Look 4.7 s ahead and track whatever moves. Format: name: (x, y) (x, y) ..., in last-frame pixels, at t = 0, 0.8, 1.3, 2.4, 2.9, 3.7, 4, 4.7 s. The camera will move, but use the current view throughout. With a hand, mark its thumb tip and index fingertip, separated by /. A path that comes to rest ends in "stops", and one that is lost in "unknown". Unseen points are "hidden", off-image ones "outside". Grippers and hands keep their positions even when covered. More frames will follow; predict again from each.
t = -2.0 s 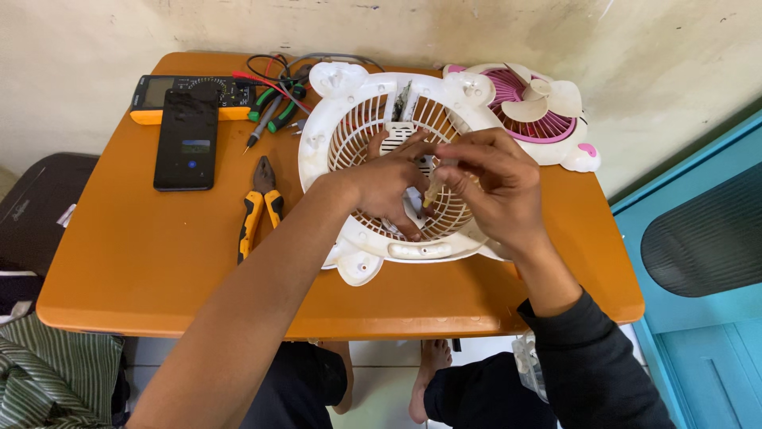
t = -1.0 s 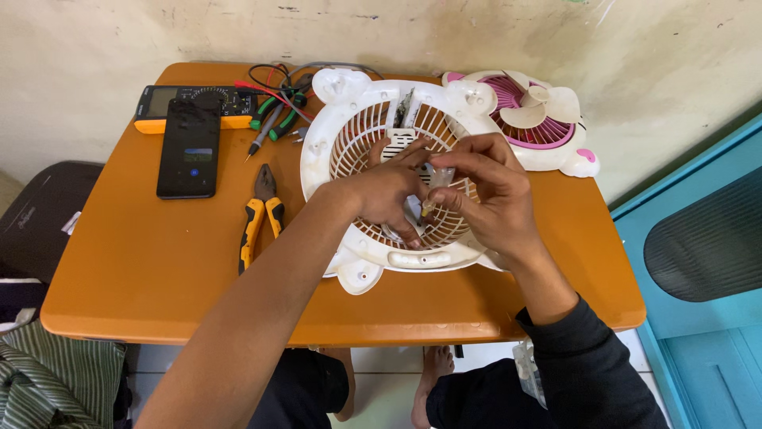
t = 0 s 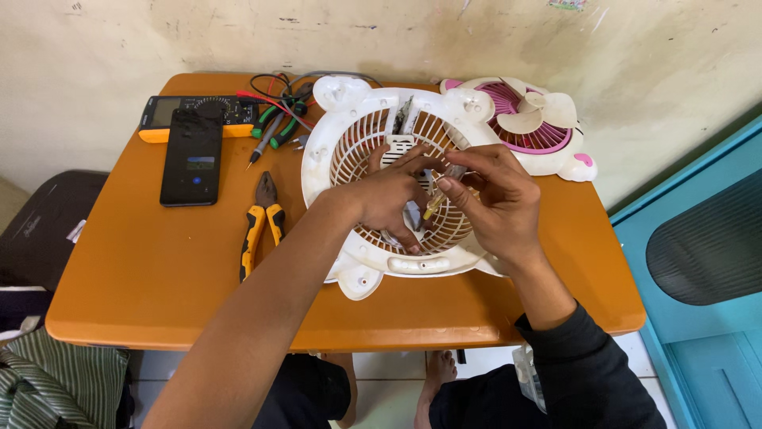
clear and yellow screwdriver: (439, 194) (435, 197) (443, 194) (443, 199) (445, 198) (450, 194) (465, 184) (463, 175)
left hand: (407, 258)/(421, 222) (407, 259)/(419, 221) (406, 259)/(420, 231) (408, 258)/(418, 228) (408, 259)/(422, 226) (408, 259)/(422, 233) (411, 243)/(424, 226) (422, 234)/(430, 216)
right hand: (443, 184)/(446, 156) (444, 190)/(446, 163) (449, 182)/(457, 158) (450, 185)/(460, 165) (452, 189)/(454, 160) (463, 176)/(468, 151) (486, 158)/(495, 134) (487, 141)/(495, 117)

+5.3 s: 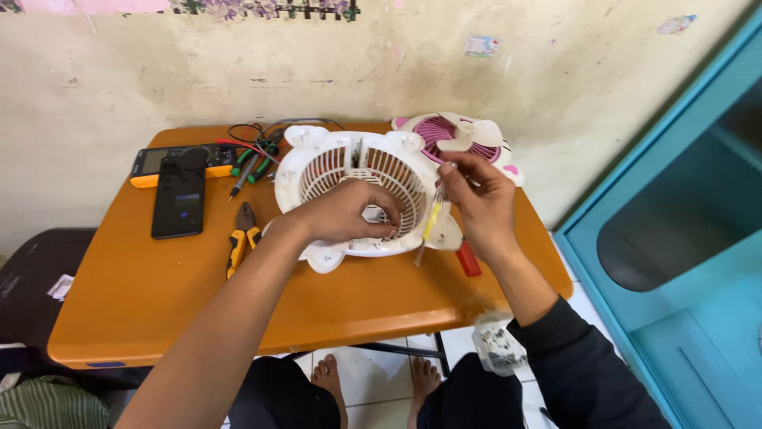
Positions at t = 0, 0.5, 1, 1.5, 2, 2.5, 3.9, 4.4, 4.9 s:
white plastic fan housing with motor: (358, 194) (366, 198) (366, 198) (366, 198) (366, 198) (357, 193) (338, 204) (341, 215) (345, 217)
clear and yellow screwdriver: (433, 214) (548, 317) (562, 357) (560, 356) (462, 279) (424, 192) (363, 186) (349, 205) (352, 211)
left hand: (392, 237)/(396, 228) (517, 341)/(518, 328) (530, 358)/(532, 346) (528, 355)/(524, 344) (422, 282)/(425, 271) (380, 204)/(364, 167) (369, 242)/(365, 200) (347, 254)/(358, 205) (346, 253)/(358, 218)
right hand: (444, 172)/(441, 159) (531, 313)/(524, 307) (537, 356)/(539, 351) (537, 352)/(536, 345) (436, 276)/(437, 266) (414, 135)/(406, 133) (376, 170)/(369, 148) (352, 193)/(350, 178) (342, 209)/(367, 203)

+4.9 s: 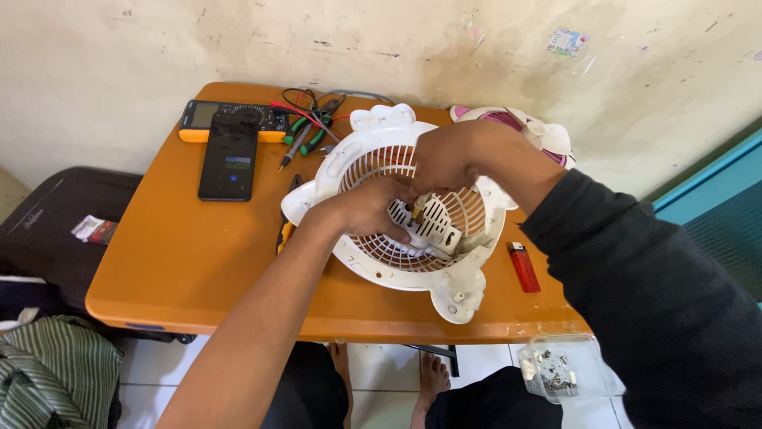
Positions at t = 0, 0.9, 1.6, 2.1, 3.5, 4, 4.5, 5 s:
clear and yellow screwdriver: (420, 203) hidden hidden hidden (424, 223) (422, 218) (420, 207) (421, 208)
left hand: (404, 246)/(419, 209) (405, 246)/(420, 190) (396, 241)/(414, 209) (400, 241)/(417, 193) (398, 250)/(410, 213) (391, 250)/(412, 214) (396, 246)/(409, 205) (398, 244)/(408, 200)
right hand: (412, 199)/(437, 197) (417, 217)/(432, 205) (420, 221)/(428, 220) (406, 137)/(421, 165) (429, 150)/(445, 192) (439, 140)/(435, 188) (430, 149)/(418, 179) (432, 146)/(419, 172)

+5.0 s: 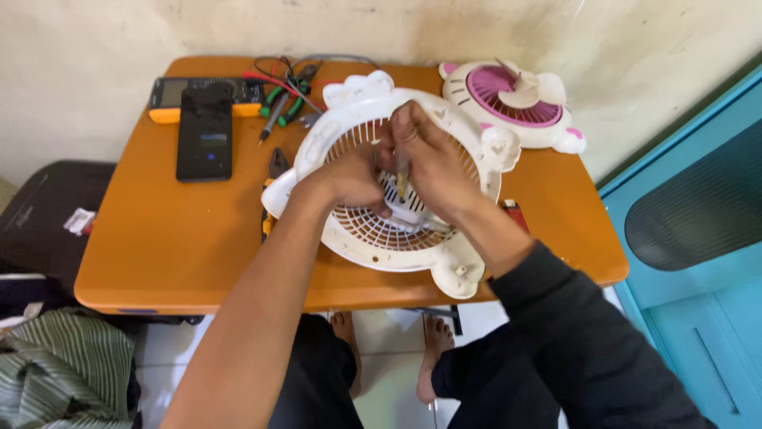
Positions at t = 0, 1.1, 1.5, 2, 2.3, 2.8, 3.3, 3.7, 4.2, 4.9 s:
clear and yellow screwdriver: (402, 178) (408, 190) (406, 192) (403, 185) (402, 193) (404, 198) (411, 179) stops
left hand: (386, 217)/(394, 170) (388, 223)/(395, 187) (382, 225)/(400, 184) (385, 225)/(403, 179) (391, 222)/(395, 183) (391, 226)/(398, 191) (387, 221)/(397, 181) stops
right hand: (407, 109)/(398, 139) (411, 110)/(421, 156) (420, 110)/(423, 158) (420, 113)/(410, 159) (390, 108)/(410, 154) (396, 113)/(415, 160) (401, 158)/(409, 141) (416, 154)/(408, 141) (406, 158)/(407, 136) (404, 159)/(403, 136)

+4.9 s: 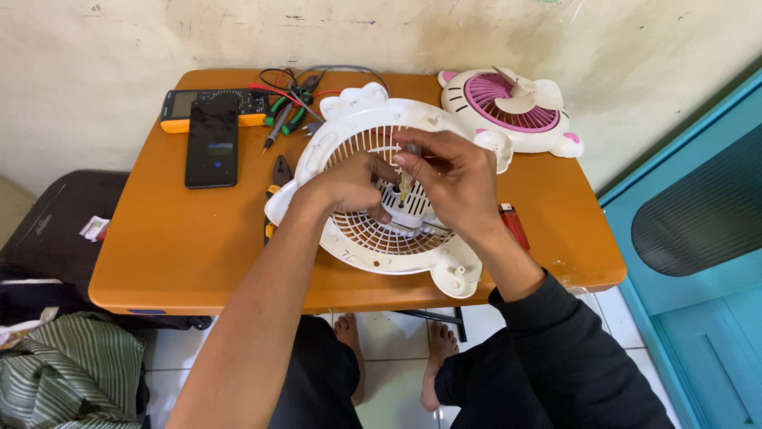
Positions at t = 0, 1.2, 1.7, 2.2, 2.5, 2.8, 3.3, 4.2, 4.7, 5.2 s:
left hand: (384, 223)/(394, 181) (387, 223)/(400, 187) (393, 231)/(407, 168) (404, 233)/(403, 187) (400, 232)/(405, 186) (401, 232)/(406, 182) (400, 232)/(407, 188) (401, 233)/(402, 180) stops
right hand: (402, 159)/(401, 137) (401, 163)/(400, 138) (404, 165)/(399, 142) (394, 170)/(392, 147) (407, 158)/(401, 139) (398, 165)/(394, 145) (413, 154)/(399, 137) (401, 167)/(398, 148) (417, 152)/(404, 139) (407, 162)/(402, 145)

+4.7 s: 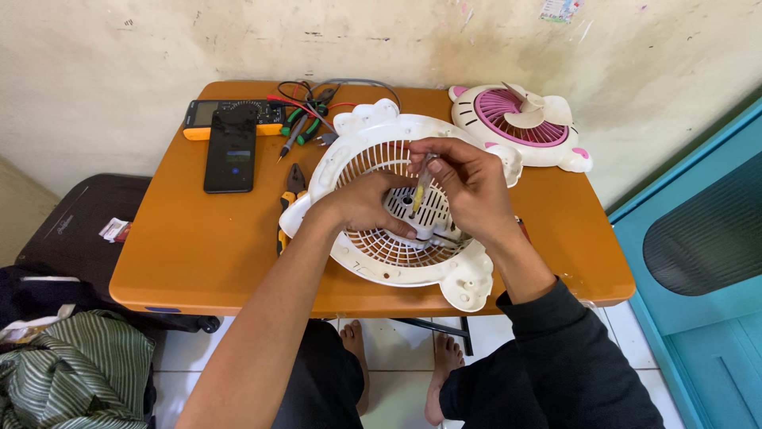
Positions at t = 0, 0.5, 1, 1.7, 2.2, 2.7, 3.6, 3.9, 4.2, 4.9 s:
left hand: (408, 241)/(416, 188) (409, 240)/(414, 190) (407, 241)/(410, 185) (399, 240)/(413, 184) (398, 238)/(413, 175) (398, 237)/(414, 174) (403, 229)/(419, 169) (401, 229)/(422, 173) (397, 227)/(419, 178) (399, 229)/(414, 188)
right hand: (428, 163)/(415, 149) (418, 172)/(413, 155) (408, 175)/(410, 153) (410, 178)/(414, 154) (425, 169)/(416, 149) (422, 168)/(414, 149) (418, 162)/(419, 141) (426, 159)/(412, 133) (426, 145)/(415, 146) (410, 129)/(395, 157)

